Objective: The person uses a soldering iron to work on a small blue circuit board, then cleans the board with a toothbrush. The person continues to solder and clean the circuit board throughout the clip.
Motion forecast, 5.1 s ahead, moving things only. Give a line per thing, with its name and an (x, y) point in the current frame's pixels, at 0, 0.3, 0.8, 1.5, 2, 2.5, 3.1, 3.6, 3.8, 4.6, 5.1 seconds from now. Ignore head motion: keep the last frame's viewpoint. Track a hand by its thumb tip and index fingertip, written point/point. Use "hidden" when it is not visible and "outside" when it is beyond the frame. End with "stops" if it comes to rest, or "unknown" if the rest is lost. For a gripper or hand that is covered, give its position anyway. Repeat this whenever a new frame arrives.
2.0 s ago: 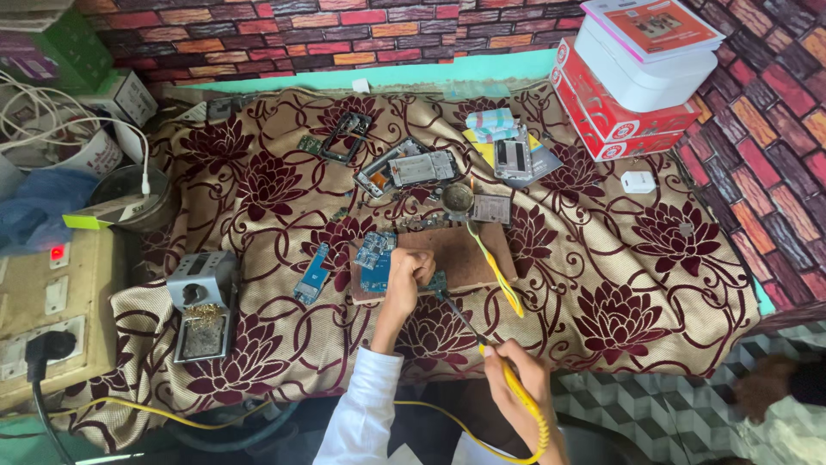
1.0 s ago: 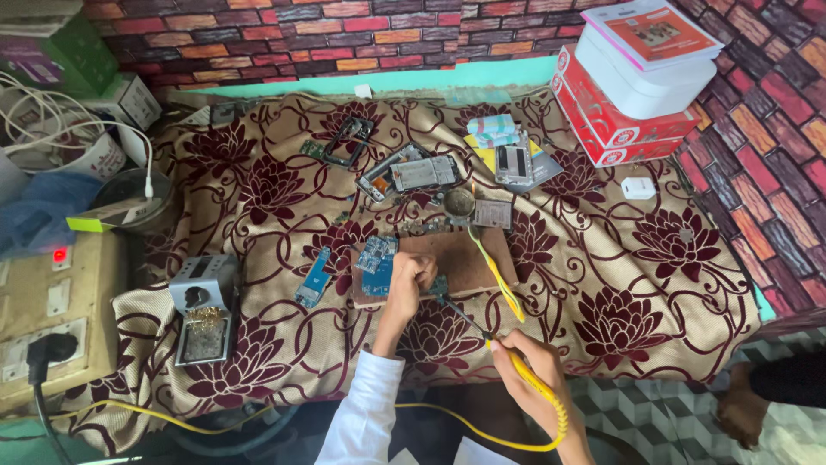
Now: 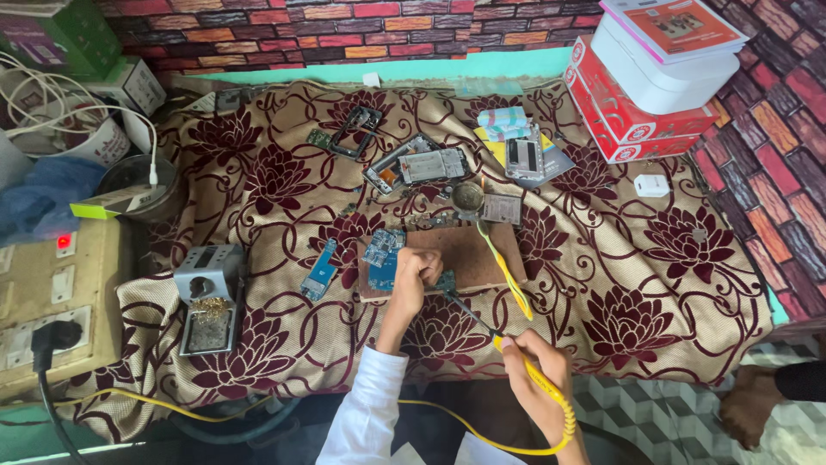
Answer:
yellow soldering iron: (508, 351) (513, 343) (510, 215) (508, 214) (527, 240) (519, 358) (510, 355) (501, 358) stops
right hand: (508, 342)/(513, 358) (513, 336)/(514, 349) (508, 204)/(515, 215) (502, 205)/(509, 214) (529, 228)/(529, 247) (521, 353)/(522, 366) (509, 347)/(512, 359) (499, 348)/(505, 361) stops

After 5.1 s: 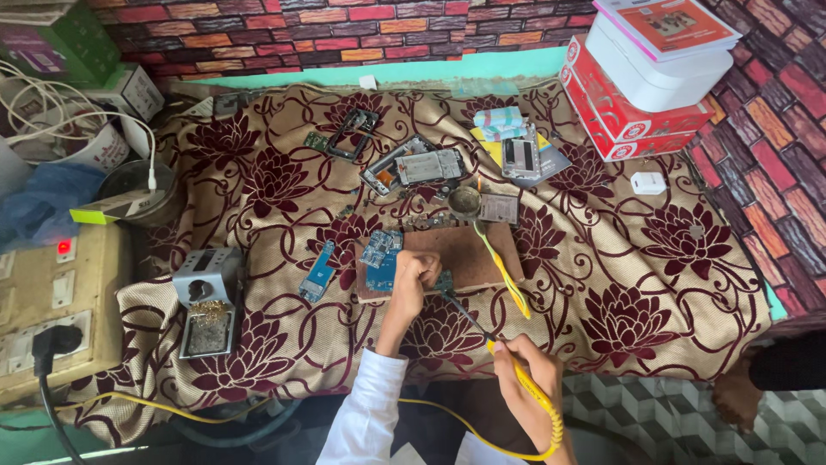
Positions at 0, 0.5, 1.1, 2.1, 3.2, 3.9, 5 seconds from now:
yellow soldering iron: (501, 355) (502, 353) (499, 356) (497, 357) (507, 364) (497, 382) (494, 365)
small blue-green circuit board: (443, 283) (443, 283) (443, 283) (443, 314) (442, 313) (435, 313) (444, 294)
left hand: (425, 258)/(415, 278) (428, 258)/(416, 277) (429, 256)/(419, 277) (402, 266)/(395, 288) (407, 290)/(404, 312) (404, 288)/(411, 281) (406, 290)/(412, 277)
right hand: (499, 347)/(504, 359) (497, 347)/(505, 360) (495, 351)/(504, 362) (493, 349)/(502, 360) (508, 361)/(512, 373) (496, 374)/(498, 379) (489, 364)/(495, 364)

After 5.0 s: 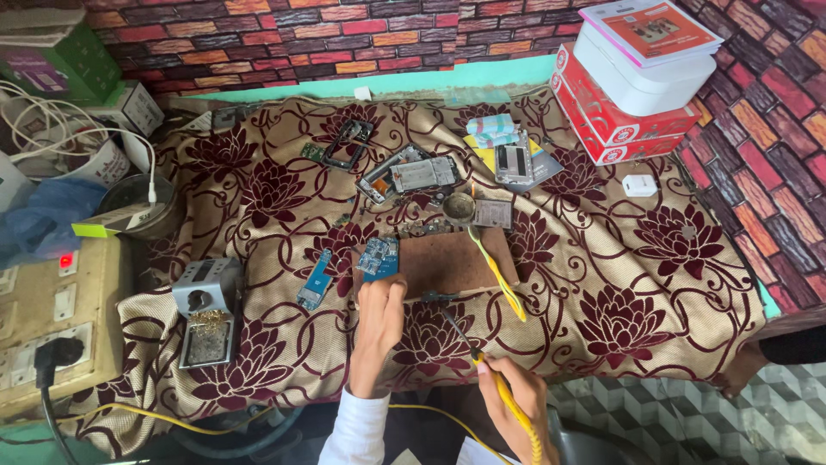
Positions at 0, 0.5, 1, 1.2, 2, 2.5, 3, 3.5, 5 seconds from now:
yellow soldering iron: (487, 368) (484, 362) (484, 370) (484, 369) (493, 355) (488, 331) (506, 316) (503, 325) (510, 325)
small blue-green circuit board: (436, 298) (436, 294) (435, 291) (435, 291) (430, 279) (440, 263) (447, 262) (440, 264) (432, 263)
thin metal tweezers: hidden hidden hidden hidden (409, 264) (400, 250) (402, 249) (412, 255) (397, 260)
left hand: (399, 296)/(404, 283) (396, 298)/(402, 283) (392, 296)/(397, 284) (396, 281)/(403, 283) (399, 250)/(406, 269) (395, 234)/(399, 256) (393, 232)/(398, 247) (403, 240)/(407, 256) (387, 242)/(396, 261)
right hand: (481, 367)/(487, 367) (481, 359)/(487, 362) (482, 371)/(488, 374) (481, 370)/(487, 371) (488, 356)/(494, 353) (483, 332)/(488, 328) (502, 310)/(506, 314) (501, 322)/(499, 327) (511, 320)/(511, 334)

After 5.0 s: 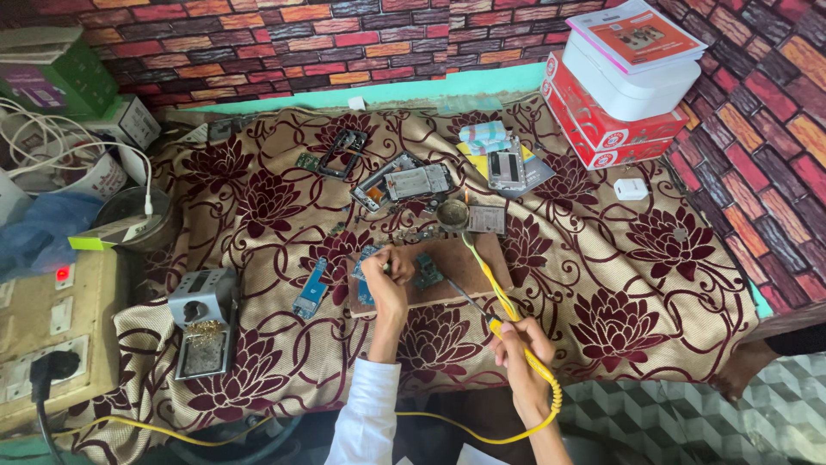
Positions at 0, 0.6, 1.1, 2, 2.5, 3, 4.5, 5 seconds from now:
yellow soldering iron: (503, 332) (505, 330) (501, 328) (479, 338) (497, 341) (508, 335) (498, 346) (486, 351)
small blue-green circuit board: (426, 273) (433, 278) (424, 281) (400, 285) (425, 286) (434, 291) stops
thin metal tweezers: (391, 270) (390, 282) (384, 273) (324, 275) (375, 260) (391, 278) (403, 294) (404, 294)
left hand: (381, 252)/(390, 271) (367, 263)/(376, 280) (369, 258)/(378, 277) (315, 262)/(328, 280) (364, 245)/(376, 265) (383, 260)/(390, 281) (396, 276)/(400, 295) (394, 276)/(398, 297)
right hand: (504, 328)/(505, 341) (508, 324)/(505, 338) (503, 321)/(500, 332) (479, 331)/(479, 342) (498, 335)/(499, 349) (510, 327)/(511, 341) (499, 338)/(501, 350) (486, 345)/(487, 355)

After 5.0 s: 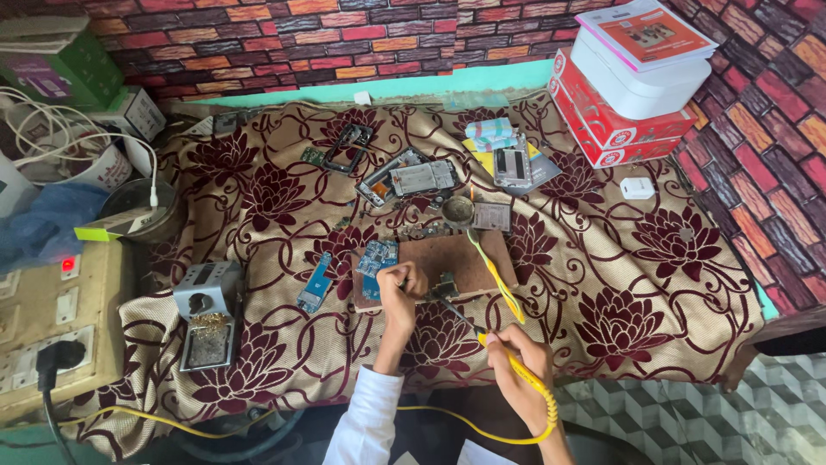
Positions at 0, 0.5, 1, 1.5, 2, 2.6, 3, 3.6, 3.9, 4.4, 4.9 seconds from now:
yellow soldering iron: (492, 346) (491, 344) (489, 326) (486, 306) (487, 307) (488, 306) (489, 303) (485, 302) stops
right hand: (491, 340)/(493, 350) (489, 334)/(497, 351) (482, 317)/(494, 329) (480, 299)/(493, 308) (480, 302)/(492, 312) (478, 304)/(492, 312) (482, 297)/(498, 307) (481, 294)/(495, 306) (470, 298)/(484, 306) (477, 294)/(491, 308) (475, 306)/(487, 313)

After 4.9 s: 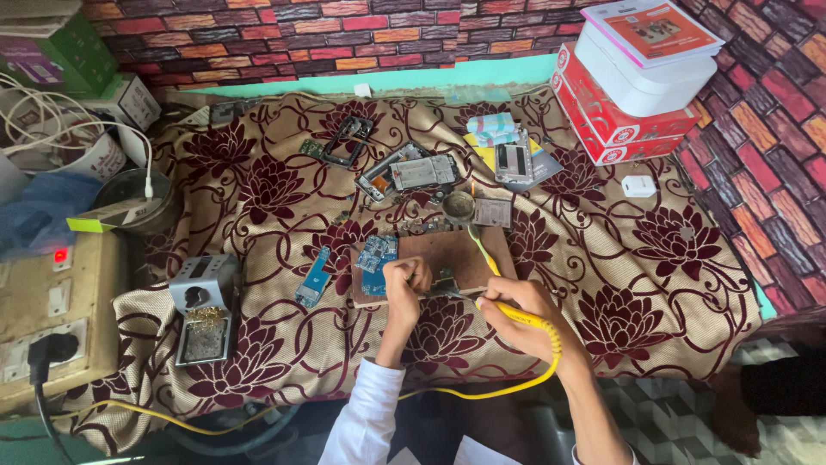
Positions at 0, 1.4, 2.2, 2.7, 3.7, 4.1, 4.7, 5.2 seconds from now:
yellow soldering iron: (489, 305) (490, 312) (489, 309) (495, 322) (491, 311) (488, 324) (489, 328) (481, 333)
right hand: (480, 304)/(493, 311) (483, 308)/(496, 315) (483, 305)/(493, 312) (491, 316)/(501, 325) (486, 302)/(497, 311) (484, 313)/(498, 327) (483, 319)/(497, 335) (474, 328)/(490, 341)

